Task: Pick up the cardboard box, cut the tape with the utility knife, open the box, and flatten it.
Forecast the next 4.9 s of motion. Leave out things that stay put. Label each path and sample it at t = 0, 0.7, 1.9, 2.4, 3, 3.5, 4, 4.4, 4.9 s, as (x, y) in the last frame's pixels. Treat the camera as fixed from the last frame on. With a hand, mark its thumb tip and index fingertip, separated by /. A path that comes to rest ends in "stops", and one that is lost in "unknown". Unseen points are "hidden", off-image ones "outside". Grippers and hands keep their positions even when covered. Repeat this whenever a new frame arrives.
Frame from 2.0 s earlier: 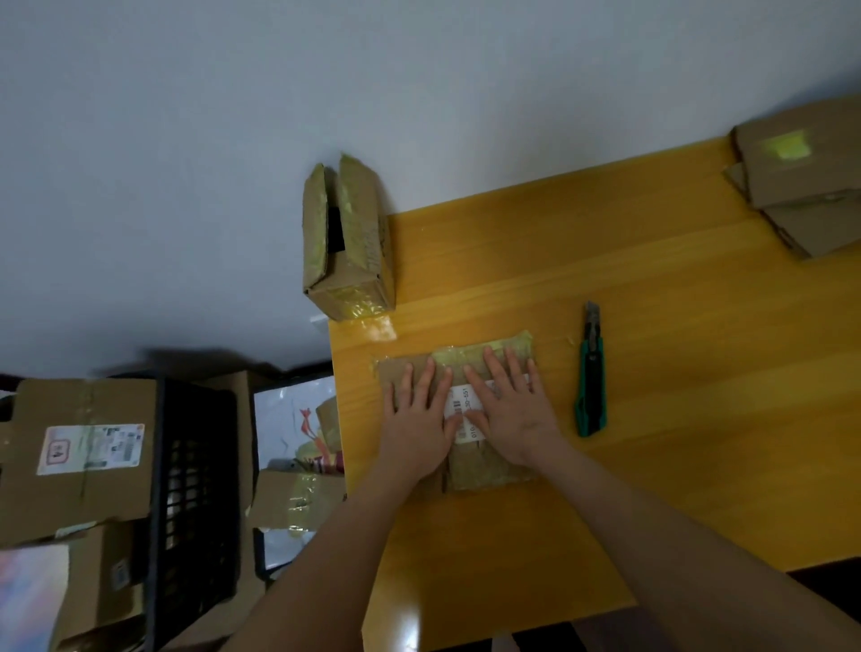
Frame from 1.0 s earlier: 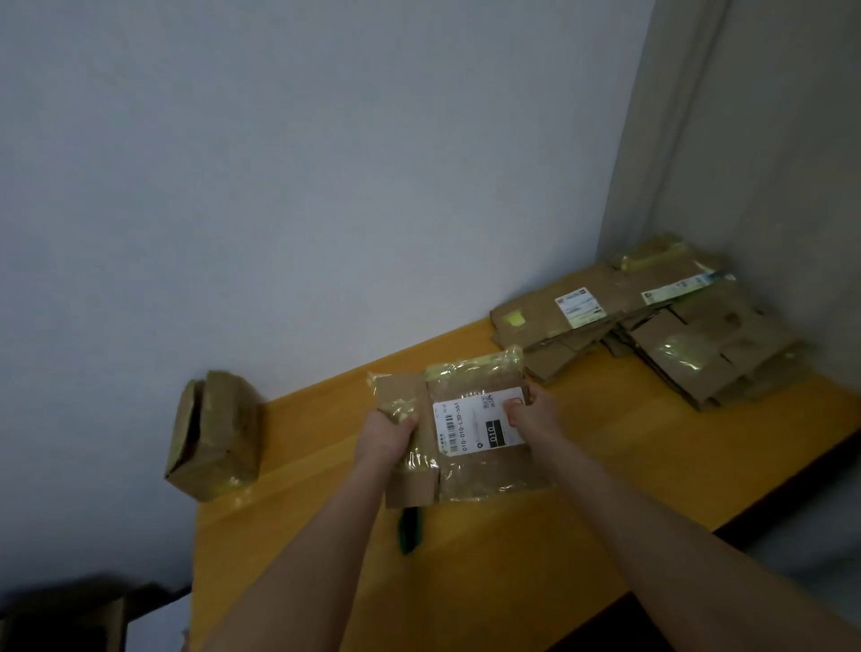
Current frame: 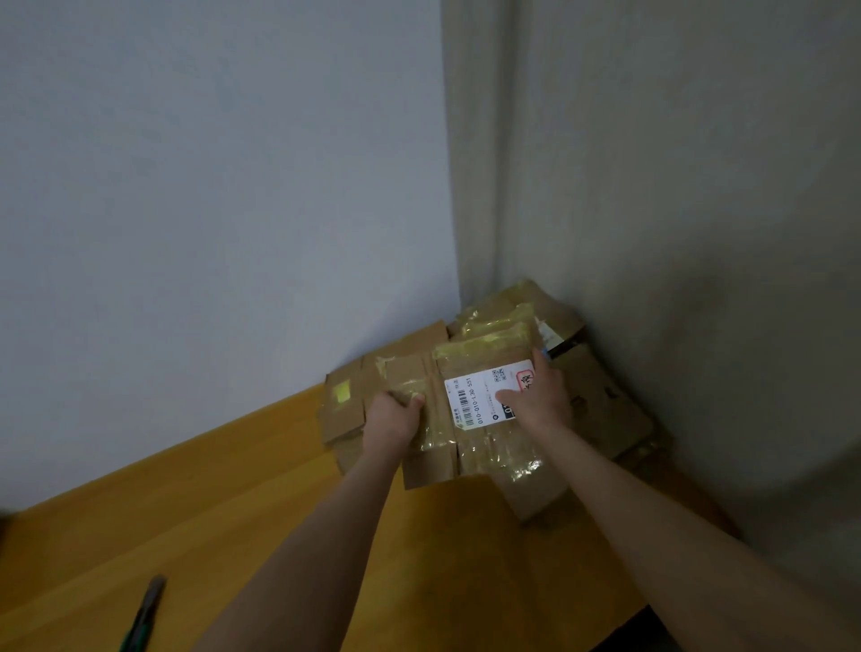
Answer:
flattened cardboard box with white label: (465, 405) (418, 488) (410, 505) stops
small taped HYNA cardboard box: outside outside outside outside outside outside outside (9, 637) outside
green utility knife: (140, 622) (140, 622) (140, 622) (140, 622) (140, 622) (140, 622) (140, 622) outside (69, 649)
left hand: (420, 393)/(398, 401) (370, 480)/(354, 516) outside outside outside outside outside outside outside
right hand: (497, 394)/(533, 348) (451, 475)/(448, 431) outside outside outside/(6, 617) outside/(13, 593) outside outside/(141, 645) outside/(55, 626)

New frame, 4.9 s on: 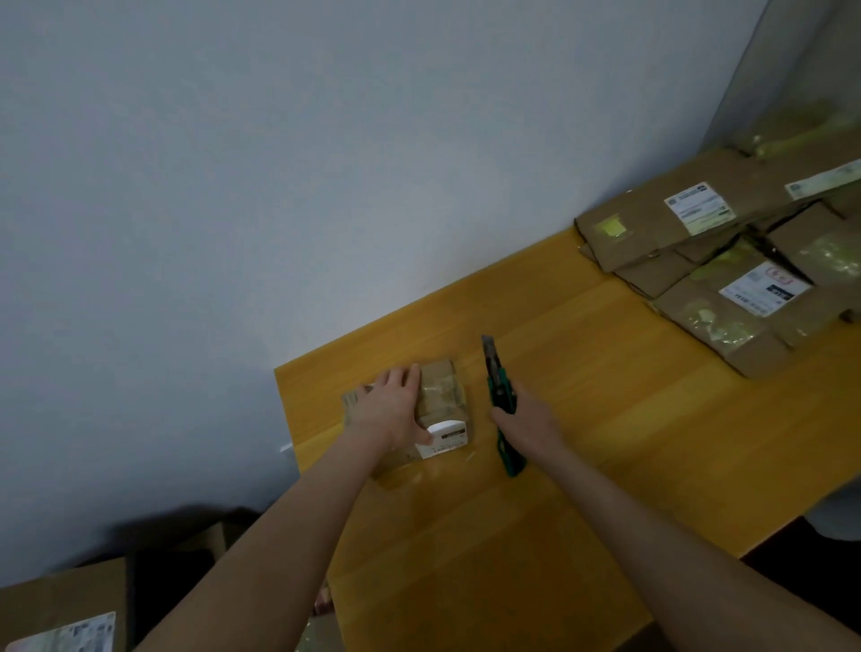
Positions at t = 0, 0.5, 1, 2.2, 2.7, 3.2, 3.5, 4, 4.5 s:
small taped HYNA cardboard box: (414, 413) (413, 414) (413, 417) (430, 421) (426, 417) (436, 418) (438, 420) (437, 422) (420, 419)
green utility knife: (502, 403) (507, 426) (506, 437) (470, 403) (432, 364) (473, 420) (465, 437) (443, 430) (478, 492)
left hand: (436, 438)/(418, 360) (433, 443)/(418, 364) (436, 445)/(418, 366) (445, 416)/(389, 376) (396, 381)/(370, 357) (403, 388)/(386, 355) (405, 391)/(392, 359) (400, 393)/(391, 375) (376, 401)/(360, 393)
right hand: (490, 403)/(496, 382) (493, 420)/(494, 388) (496, 430)/(492, 407) (463, 390)/(458, 399) (422, 358)/(423, 359) (454, 402)/(465, 365) (447, 421)/(445, 378) (460, 438)/(449, 422) (470, 489)/(457, 457)

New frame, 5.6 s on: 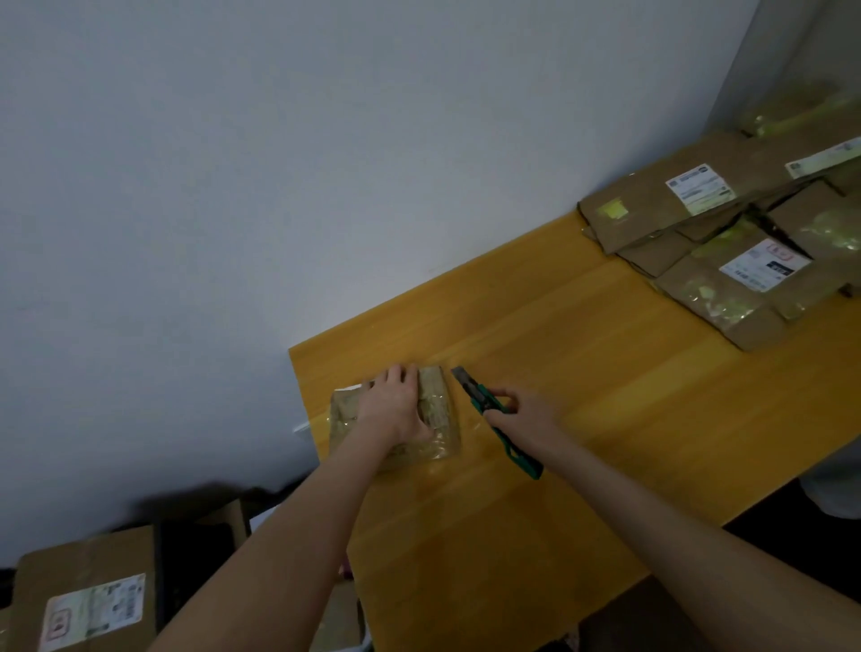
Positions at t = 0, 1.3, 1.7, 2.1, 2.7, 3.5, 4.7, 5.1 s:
small taped HYNA cardboard box: (394, 415) (426, 419) (435, 427) (440, 428) (433, 431) (451, 361) stops
green utility knife: (496, 419) (521, 409) (495, 388) (508, 399) (508, 399) hidden (502, 406) (512, 340)
left hand: (434, 433)/(413, 364) (452, 380)/(394, 353) (444, 412)/(390, 371) (434, 413)/(395, 372) (400, 406)/(397, 418) (399, 382)/(401, 394) (408, 360)/(398, 334) (420, 358)/(396, 362)
right hand: (484, 410)/(484, 388) (503, 409)/(518, 384) (488, 384)/(501, 381) (450, 403)/(465, 419) (458, 402)/(472, 422) (446, 375)/(457, 368) (501, 413)/(515, 411) (511, 360)/(515, 359)

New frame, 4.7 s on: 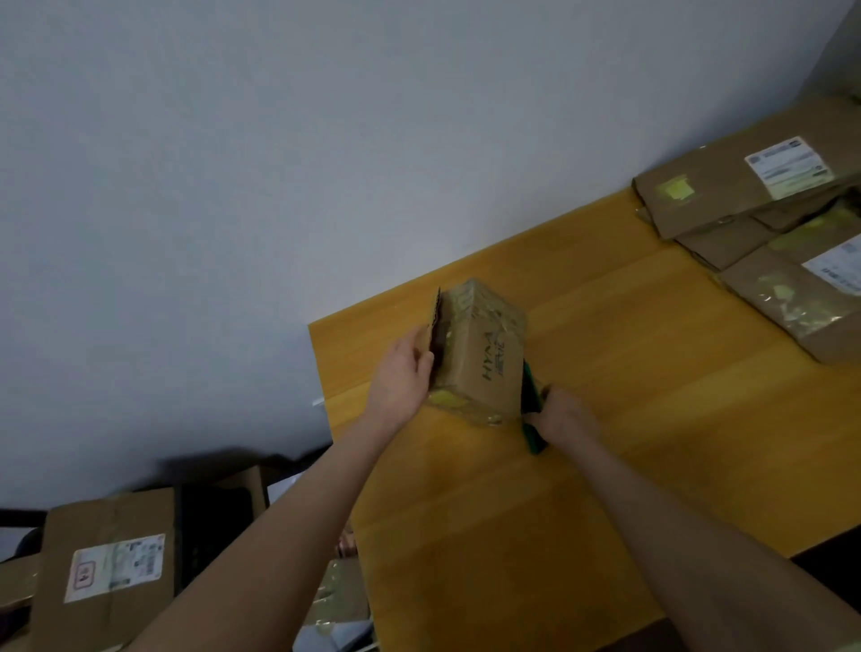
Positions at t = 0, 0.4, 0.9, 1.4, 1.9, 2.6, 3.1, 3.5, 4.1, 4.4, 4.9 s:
small taped HYNA cardboard box: (476, 355) (480, 349) (448, 356) (486, 348) (445, 343) (439, 349) (435, 340) (444, 378) (451, 333) (453, 337) (474, 336)
green utility knife: (531, 406) (550, 335) (499, 336) (577, 337) (550, 403) (533, 454) (566, 399) (523, 464) stops
left hand: (431, 350)/(422, 319) (445, 347)/(418, 348) (418, 368)/(426, 327) (463, 372)/(484, 348) (435, 346)/(446, 349) (424, 347)/(431, 347) (405, 350)/(409, 358) (392, 380)/(374, 351) (387, 316)/(391, 320) (379, 316)/(384, 313) (421, 281)/(438, 280)
right hand: (529, 412)/(545, 410) (546, 356)/(549, 354) (504, 346)/(509, 346) (563, 348)/(571, 335) (536, 394)/(538, 353) (509, 412)/(503, 381) (558, 416)/(565, 377) (486, 362)/(519, 345) (497, 329)/(493, 345) (490, 322)/(484, 318) (486, 334)/(555, 264)

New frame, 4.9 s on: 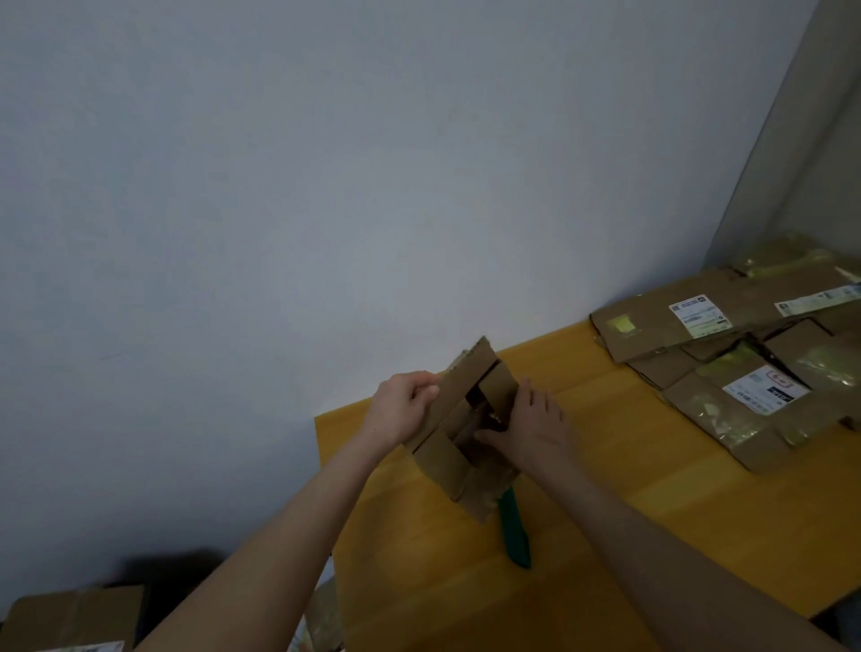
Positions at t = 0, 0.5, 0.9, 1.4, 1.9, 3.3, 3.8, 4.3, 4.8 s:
small taped HYNA cardboard box: (468, 428) (438, 401) (416, 416) (455, 431) (446, 431) (440, 435) (463, 431) (393, 464) (454, 513)
left hand: (431, 381)/(442, 381) (379, 380)/(352, 359) (390, 418)/(362, 413) (374, 442)/(402, 413) (409, 425)/(389, 392) (416, 448)/(389, 435) (385, 420)/(410, 452) (339, 482)/(324, 474) (405, 535)/(370, 528)
right hand: (477, 427)/(529, 375) (499, 396)/(496, 421) (478, 417)/(472, 425) (534, 399)/(504, 423) (494, 442)/(495, 435) (504, 422)/(493, 431) (521, 413)/(508, 408) (517, 451)/(514, 440) (492, 493)/(492, 466)

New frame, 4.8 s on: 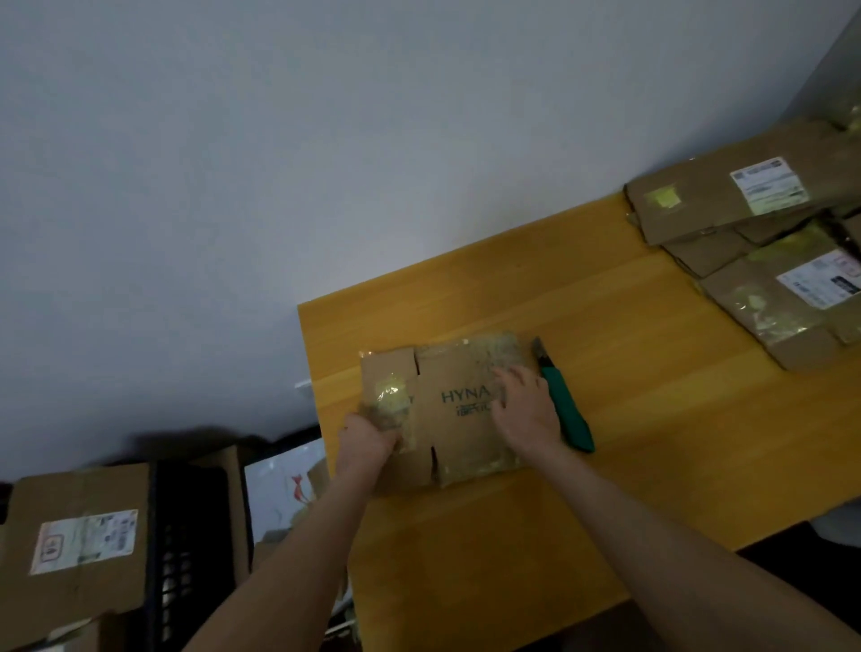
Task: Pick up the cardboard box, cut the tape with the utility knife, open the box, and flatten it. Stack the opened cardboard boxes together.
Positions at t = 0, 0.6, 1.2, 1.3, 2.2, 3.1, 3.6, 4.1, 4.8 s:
small taped HYNA cardboard box: (451, 410) (448, 413) (451, 413) (452, 421) (454, 417) (438, 421) (434, 359) (635, 334) (846, 262)
left hand: (398, 431)/(361, 422) (447, 400)/(434, 368) (449, 416)/(432, 391) (451, 434)/(432, 407) (456, 443)/(431, 398) (388, 426)/(363, 432) (346, 340)/(337, 345) (614, 298)/(564, 316) (775, 261)/(721, 272)
right hand: (494, 392)/(495, 364) (446, 390)/(446, 355) (445, 387)/(445, 354) (450, 400)/(448, 366) (454, 433)/(456, 395) (522, 403)/(530, 382) (494, 352)/(537, 324) (683, 326)/(719, 309) outside

